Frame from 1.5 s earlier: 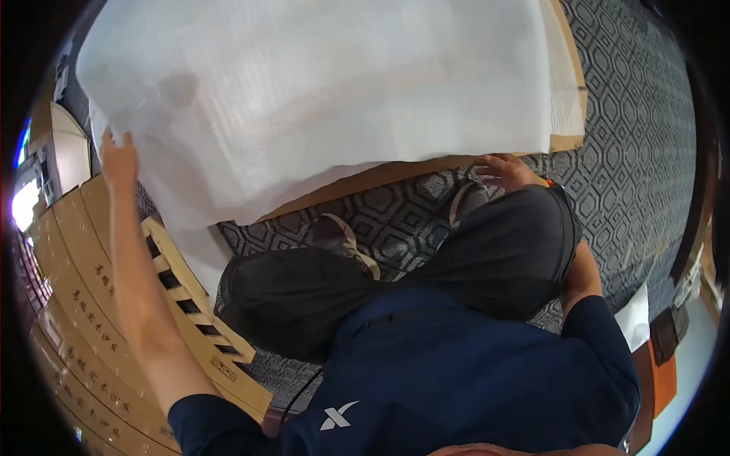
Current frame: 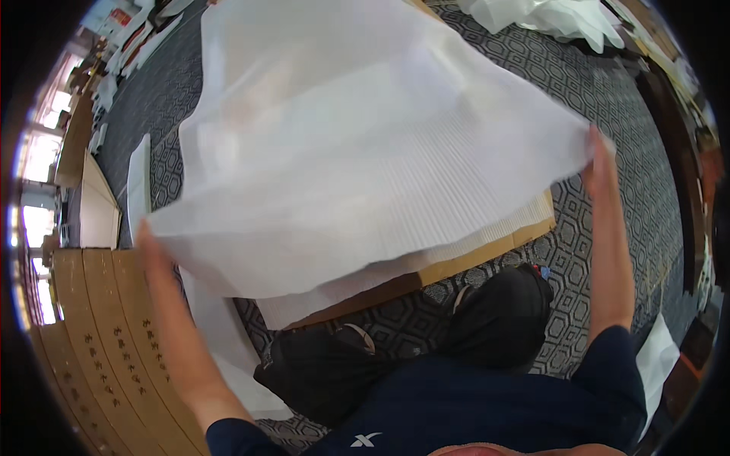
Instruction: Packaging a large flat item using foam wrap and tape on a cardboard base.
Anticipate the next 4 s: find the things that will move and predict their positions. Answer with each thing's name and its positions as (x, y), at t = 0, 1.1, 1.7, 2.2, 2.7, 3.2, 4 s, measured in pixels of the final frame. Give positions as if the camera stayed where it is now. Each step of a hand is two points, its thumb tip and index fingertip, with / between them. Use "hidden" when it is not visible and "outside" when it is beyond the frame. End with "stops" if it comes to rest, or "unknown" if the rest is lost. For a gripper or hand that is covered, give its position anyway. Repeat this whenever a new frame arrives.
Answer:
large white ribbed foam cover sheet: (342, 114) (360, 131) (327, 132) (342, 131) (341, 122) (348, 131) (355, 136)
large white ribbed foam liner sheet: (456, 249) (456, 249) (456, 249) (456, 249) (456, 249) (515, 161) (519, 155)
left hand: (137, 230)/(154, 227) (210, 281)/(212, 287) (213, 273)/(206, 271) (375, 270)/(383, 259) (375, 249)/(371, 242) (382, 230)/(388, 240) (360, 286)/(362, 260)
right hand: (598, 114)/(581, 108) (543, 214)/(539, 212) (533, 212)/(542, 210) (451, 235)/(439, 222) (437, 233)/(426, 221) (438, 258)/(430, 249) (427, 218)/(425, 215)

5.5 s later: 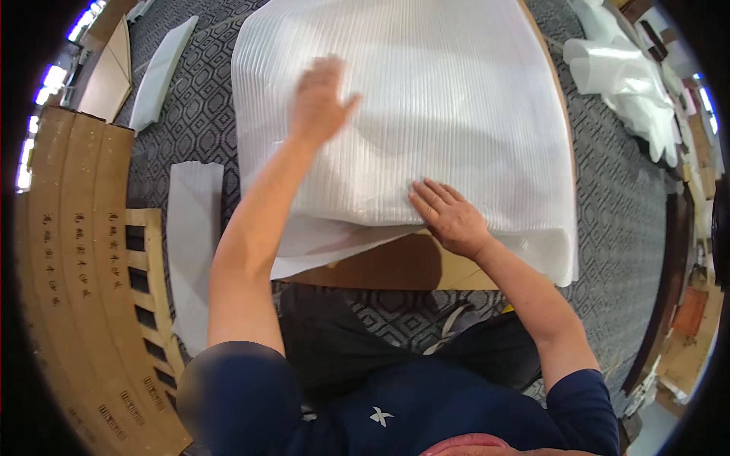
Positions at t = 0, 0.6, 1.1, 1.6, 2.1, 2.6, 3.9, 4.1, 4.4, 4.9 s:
large white ribbed foam cover sheet: (399, 68) (403, 60) (402, 64) (418, 49) (417, 45) (410, 84) (402, 95) (391, 85) (382, 84) (390, 77)
left hand: (352, 101)/(335, 71) (306, 133)/(319, 136) (304, 119)/(296, 103) (284, 140)/(299, 142) (281, 155)/(279, 152) (311, 161)/(298, 132) (340, 217)/(355, 190) (348, 214)/(357, 186) (350, 208)/(346, 175) (299, 160)/(316, 153)
right hand: (431, 220)/(413, 194) (436, 224)/(418, 197) (432, 220)/(416, 193) (421, 220)/(409, 194) (424, 220)/(408, 199) (432, 219)/(412, 195) (414, 224)/(396, 193) (369, 226)/(351, 190) (358, 206)/(342, 170) (360, 206)/(329, 179)

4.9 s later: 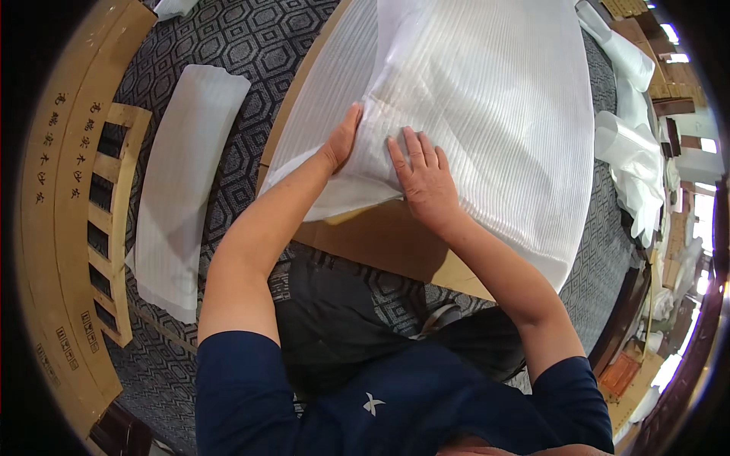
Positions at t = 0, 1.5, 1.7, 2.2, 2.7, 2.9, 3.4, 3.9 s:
large white ribbed foam cover sheet: (485, 80) (481, 105) (482, 103) (489, 102) (491, 100) (489, 102) (495, 91) (502, 68)
large white ribbed foam liner sheet: (325, 91) (319, 94) (320, 88) (348, 68) (352, 58) (360, 56) (374, 46) (386, 6)
left hand: (367, 113)/(380, 113) (322, 145)/(323, 144) (334, 138)/(332, 138) (355, 151)/(357, 126) (369, 135)/(370, 112) (379, 137)/(376, 115) (349, 94)/(338, 79) (395, 12)/(396, 15)
right hand: (412, 185)/(398, 146) (403, 181)/(379, 147) (401, 180)/(377, 149) (393, 180)/(371, 157) (391, 177)/(378, 151) (389, 178)/(372, 156) (388, 181)/(374, 162) (383, 183)/(374, 165)

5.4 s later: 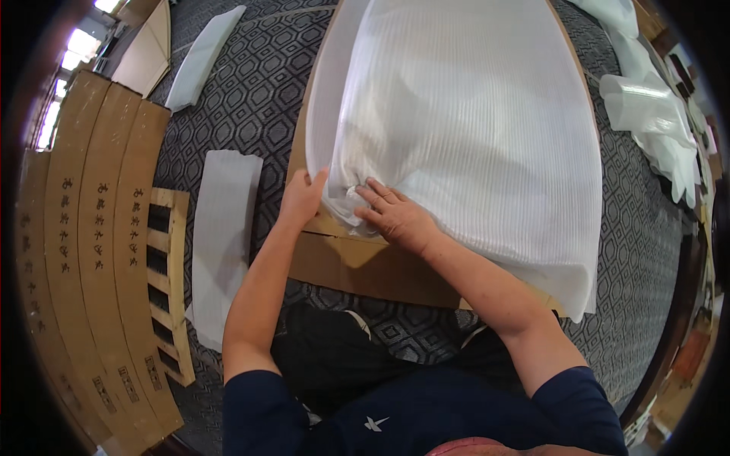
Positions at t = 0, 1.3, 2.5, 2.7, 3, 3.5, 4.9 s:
large white ribbed foam cover sheet: (468, 91) (473, 112) (493, 132) (502, 145) (493, 142) (501, 143) (438, 71)
large white ribbed foam liner sheet: (325, 97) (349, 95) (363, 81) (392, 47) (583, 275) (582, 268) hidden
blue and orange tape dispenser: hidden hidden hidden hidden (555, 338) (523, 345) (362, 152)
left hand: (306, 158)/(300, 157) (344, 218)/(345, 194) (359, 228)/(364, 201) (345, 223)/(353, 193) (334, 221)/(345, 192) (334, 221)/(343, 189) (390, 206)/(387, 195)
right hand: (373, 223)/(361, 211) (374, 219)/(359, 203) (374, 224)/(361, 188) (431, 235)/(421, 198) (613, 309)/(612, 304) (532, 345)/(528, 346) (343, 146)/(351, 145)

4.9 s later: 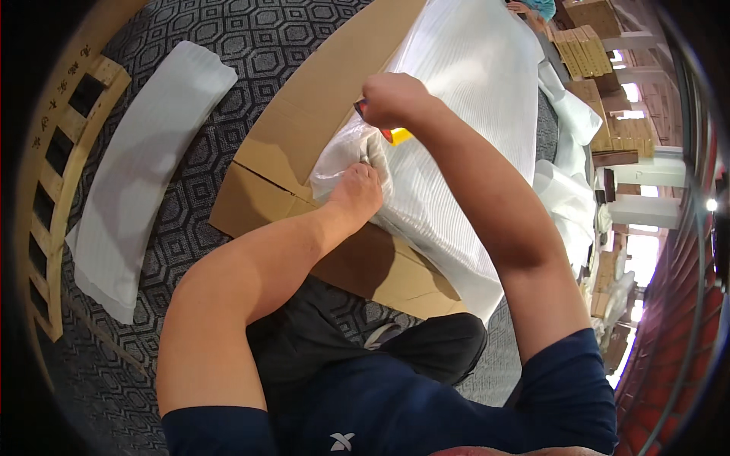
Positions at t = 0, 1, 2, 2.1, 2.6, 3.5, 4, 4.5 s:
large white ribbed foam cover sheet: (473, 103) (462, 149) (459, 156) (455, 154) (455, 152) (452, 148) (473, 151) (482, 128)
blue and orange tape dispenser: (386, 125) (377, 268) (356, 235) (357, 237) (360, 235) (363, 300) (412, 299) (375, 136)
left hand: (364, 185)/(364, 174) (350, 193)/(361, 171) (357, 194)/(385, 175) (359, 191)/(384, 175) (358, 188)/(379, 172) (355, 200)/(381, 168) (294, 101)/(294, 106) (385, 189)/(368, 169)
right hand: (376, 111)/(378, 114) (366, 304)/(383, 274) (344, 269)/(356, 234) (344, 274)/(356, 236) (349, 269)/(358, 232) (364, 299)/(364, 285) (416, 308)/(411, 283) (402, 166)/(386, 134)

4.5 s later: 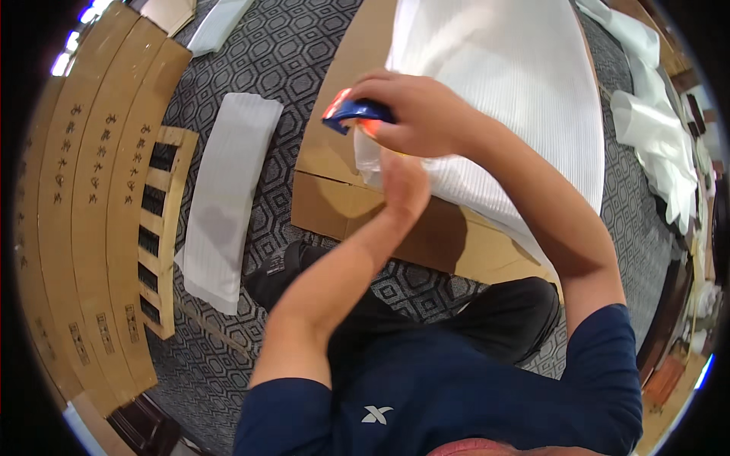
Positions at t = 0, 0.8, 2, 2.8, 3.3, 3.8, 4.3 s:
large white ribbed foam cover sheet: (502, 68) (491, 75) (502, 60) (496, 92) (496, 92) (500, 70) (494, 73)
blue and orange tape dispenser: (359, 115) (389, 105) (479, 87) (559, 360) (515, 350) (577, 345) (577, 345)
left hand: (423, 158)/(403, 144) (403, 175)/(395, 177) (453, 172)/(442, 136) (473, 173)/(467, 141) (575, 220)/(590, 197) (571, 244)/(569, 224) (560, 224)/(560, 208)
right hand: (385, 131)/(363, 110) (451, 133)/(428, 131) (484, 125)/(482, 127) (568, 362)/(566, 358) (495, 358)/(493, 366) (572, 282)/(563, 272) (574, 286)/(573, 275)

